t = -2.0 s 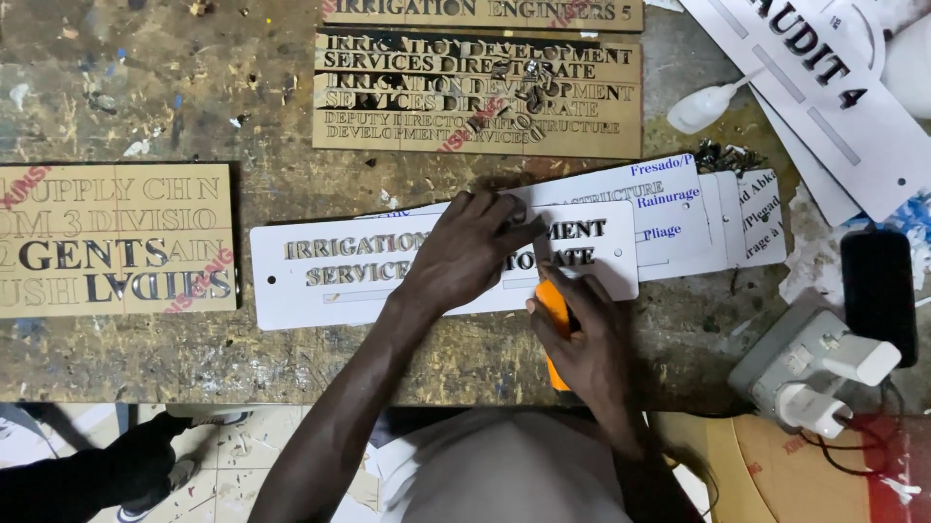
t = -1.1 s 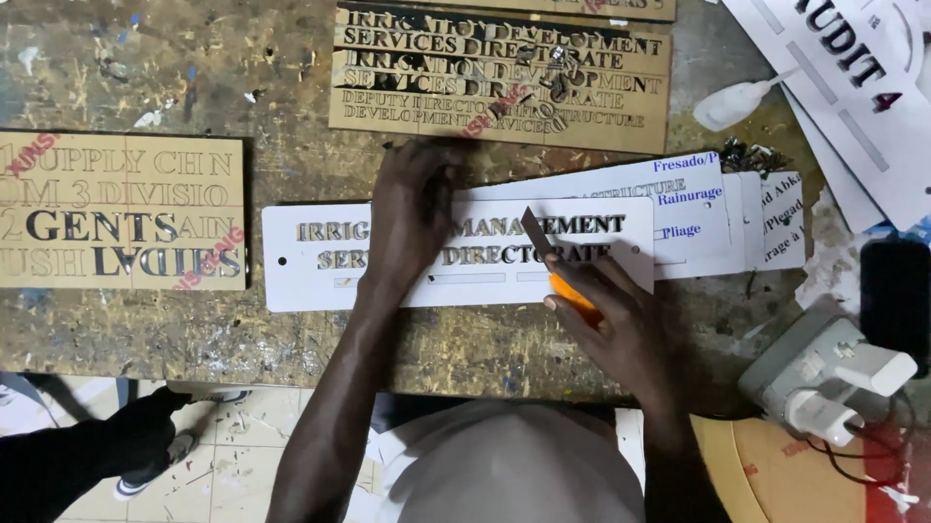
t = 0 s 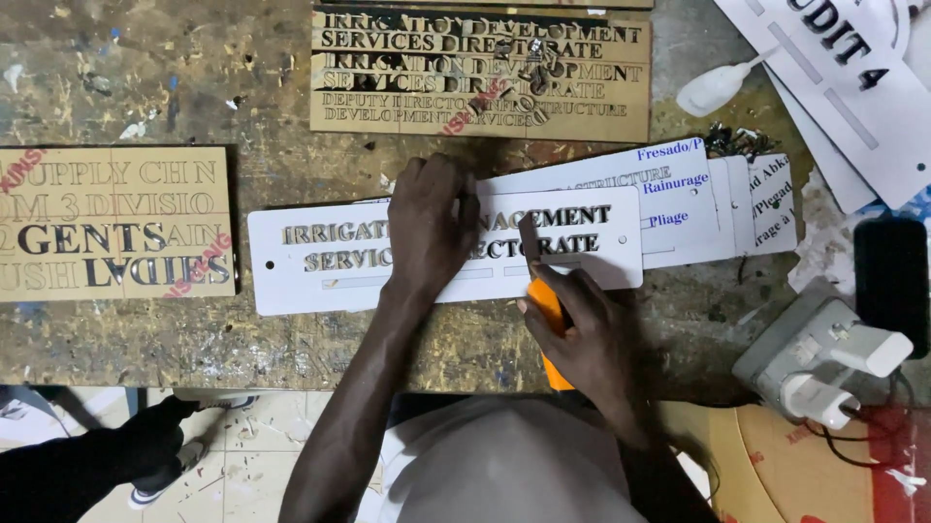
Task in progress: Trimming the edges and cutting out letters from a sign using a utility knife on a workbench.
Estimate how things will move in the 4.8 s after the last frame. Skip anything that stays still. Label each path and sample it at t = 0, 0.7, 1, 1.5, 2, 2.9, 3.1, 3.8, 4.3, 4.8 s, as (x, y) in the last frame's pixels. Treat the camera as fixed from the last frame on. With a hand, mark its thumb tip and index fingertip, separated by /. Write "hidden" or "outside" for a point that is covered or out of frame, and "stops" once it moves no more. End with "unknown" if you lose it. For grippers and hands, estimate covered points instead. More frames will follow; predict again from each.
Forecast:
orange utility knife: (544, 304) (544, 305) (547, 306) (545, 307) (546, 307) (549, 312) (547, 313) (551, 311) (585, 285) (547, 271)
left hand: (470, 190)/(468, 196) (525, 225)/(532, 222) (520, 227)/(537, 222) (509, 232)/(530, 226) (516, 230)/(538, 220) (506, 231)/(530, 210) (506, 231)/(527, 210) (513, 232)/(533, 222) (506, 225)/(536, 198) (476, 210)/(481, 157)
right hand: (520, 303)/(530, 268) (525, 304)/(534, 265) (525, 305)/(534, 270) (525, 306)/(536, 273) (526, 307)/(538, 273) (528, 316)/(538, 279) (525, 316)/(538, 278) (531, 312)/(543, 278) (567, 292)/(568, 253) (536, 277)/(524, 247)

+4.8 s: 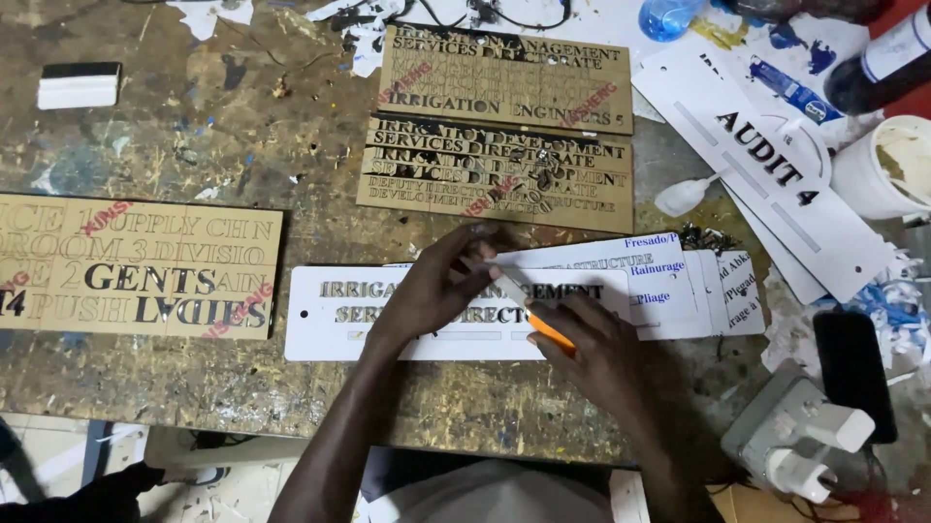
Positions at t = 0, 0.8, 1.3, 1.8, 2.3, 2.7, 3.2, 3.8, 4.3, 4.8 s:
orange utility knife: (550, 331) (588, 330) (554, 309) (600, 324) (567, 365) (571, 380) (560, 384) (551, 388) (542, 386) (547, 374)
left hand: (493, 274)/(500, 232) (421, 282)/(425, 261) (469, 284)/(481, 255) (421, 257)/(383, 198) (509, 316)/(512, 298) (506, 313)/(517, 291) (510, 310)/(512, 296) (507, 321)/(520, 297) (508, 321)/(527, 303) (506, 313)/(522, 290)
right hand: (540, 337)/(531, 309) (577, 344)/(582, 305) (543, 314)/(544, 282) (609, 311)/(612, 278) (558, 354)/(559, 318) (557, 358)/(556, 316) (554, 357)/(549, 322) (546, 366)/(541, 333) (538, 364)/(535, 331) (548, 350)/(548, 315)

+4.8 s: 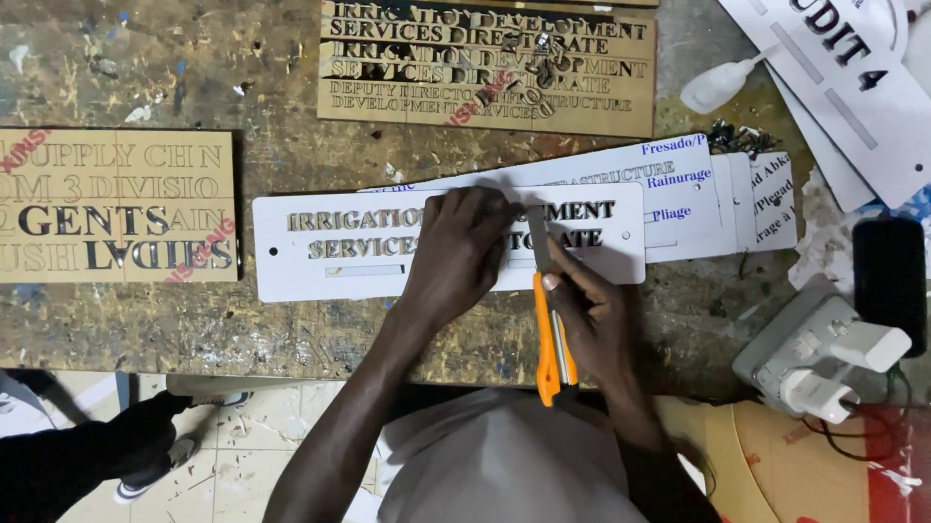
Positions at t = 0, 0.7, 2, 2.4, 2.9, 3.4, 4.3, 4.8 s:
orange utility knife: (548, 307) (570, 290) (588, 288) (558, 269) (538, 285) (535, 287) (528, 293) (527, 291)
left hand: (502, 241)/(520, 214) (511, 218)/(513, 211) (417, 153)/(423, 149) (413, 155)/(422, 140) (484, 188)/(486, 182) (512, 212)/(518, 195) (507, 211)/(516, 204) (514, 207)/(523, 201)
right hand: (550, 281)/(550, 241) (572, 268)/(573, 225) (568, 278)/(576, 240) (545, 294)/(549, 236) (521, 297)/(530, 253) (516, 290)/(527, 247) (506, 292)/(521, 246) (506, 288)/(524, 251)

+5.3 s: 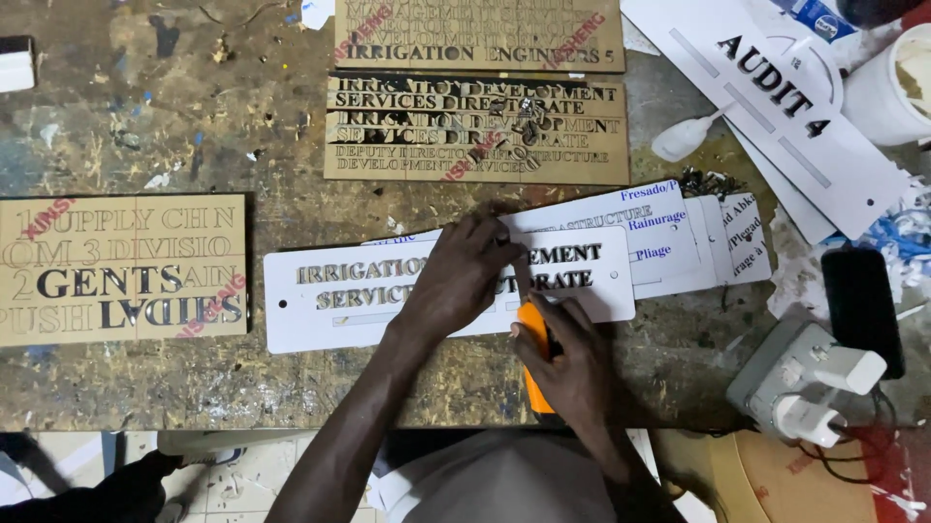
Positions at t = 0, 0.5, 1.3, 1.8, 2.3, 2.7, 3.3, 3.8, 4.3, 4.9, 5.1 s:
orange utility knife: (531, 327) (564, 304) (548, 331) (547, 342) (554, 340) (554, 338) (581, 320) (596, 299) (563, 302) (573, 328) (575, 331)
left hand: (503, 266)/(521, 258) (511, 245)/(489, 178) (434, 232)/(446, 179) (450, 244)/(492, 208) (504, 264)/(519, 245) (504, 279)/(523, 262) (509, 275)/(523, 258) (502, 276)/(526, 249) (467, 255)/(484, 238) (496, 273)/(514, 250) (493, 280)/(521, 252)
right hand: (515, 327)/(530, 288) (543, 319)/(553, 280) (535, 339)/(537, 302) (536, 351)/(534, 312) (542, 344)/(540, 306) (542, 344)/(539, 306) (572, 332)/(566, 287) (577, 303)/(578, 271) (552, 313)/(543, 274) (562, 340)/(554, 299) (563, 343)/(554, 301)

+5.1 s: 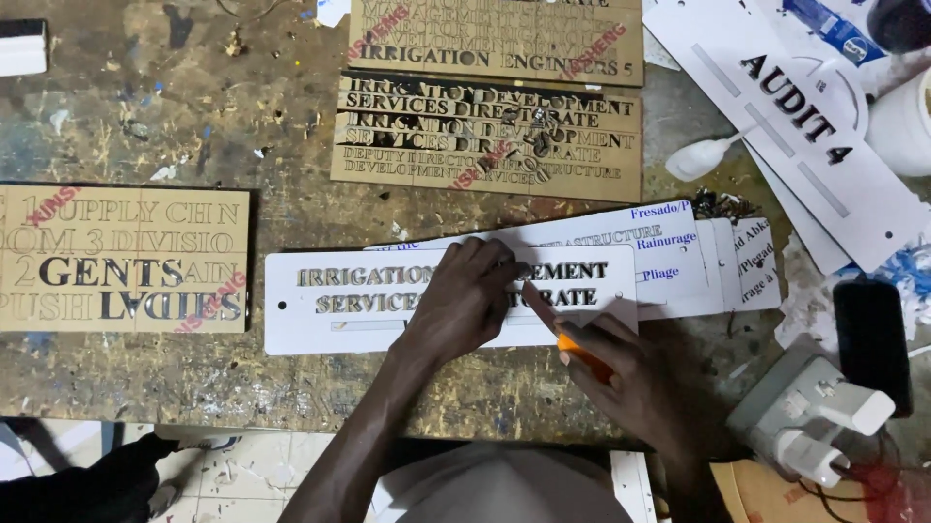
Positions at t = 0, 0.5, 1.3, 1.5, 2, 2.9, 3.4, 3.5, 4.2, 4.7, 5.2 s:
orange utility knife: (577, 350) (575, 352) (584, 340) (591, 332) (578, 289) (602, 307) (617, 307) (623, 303) (586, 344) (584, 337) (622, 302)
white Irrigation Management Services Directorate sign: (451, 299) (451, 299) (451, 299) (451, 299) (446, 288) (453, 292) (462, 294) (467, 291) (482, 300) (490, 294) (488, 290)
white panel with blue Fresado/Rainurage print: (623, 235) (623, 235) (623, 235) (623, 235) (619, 229) (623, 230) (625, 230) (629, 222) (642, 223) (648, 220) (649, 217)
left hand: (497, 292)/(527, 265) (504, 291)/(529, 278) (499, 290)/(524, 266) (497, 286)/(511, 270) (461, 237)/(464, 228) (506, 284)/(511, 283) (516, 329)/(525, 265) (524, 326)/(530, 261) (490, 301)/(506, 284) (514, 284)/(529, 254) (515, 274)/(533, 233)
right hand: (565, 361)/(558, 317) (558, 362)/(553, 319) (570, 352)/(577, 320) (583, 344)/(582, 309) (568, 303)/(568, 269) (593, 305)/(596, 273) (608, 297)/(605, 271) (624, 288)/(617, 263) (593, 330)/(582, 300) (581, 338)/(567, 296) (616, 327)/(587, 300)

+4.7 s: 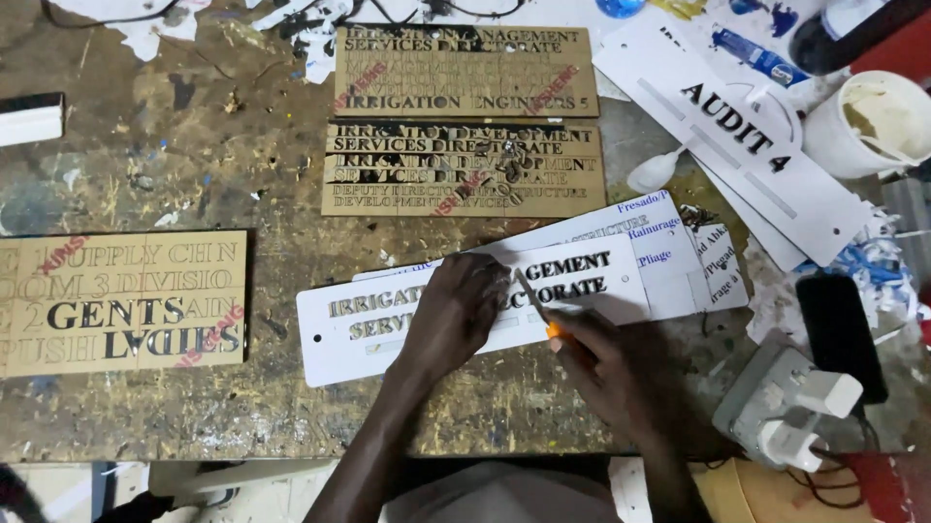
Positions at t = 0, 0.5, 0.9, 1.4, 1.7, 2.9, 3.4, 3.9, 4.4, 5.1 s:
orange utility knife: (561, 340) (597, 308) (584, 312) stops
left hand: (494, 297)/(506, 268) (495, 287)/(508, 249) (483, 294)/(497, 267) (487, 291)/(497, 274) (487, 292)/(497, 277) (484, 294)/(496, 282) (487, 307)/(495, 305) (486, 308)/(499, 304) (483, 304)/(501, 288) (479, 299)/(494, 287)
right hand: (559, 342)/(543, 303) (594, 332)/(565, 308) (576, 331)/(549, 317) (575, 331)/(546, 311) (576, 330)/(547, 312) (580, 333)/(549, 312) (580, 337)/(549, 316) (569, 336)/(547, 312) (574, 340)/(556, 319) (572, 334)/(546, 315)

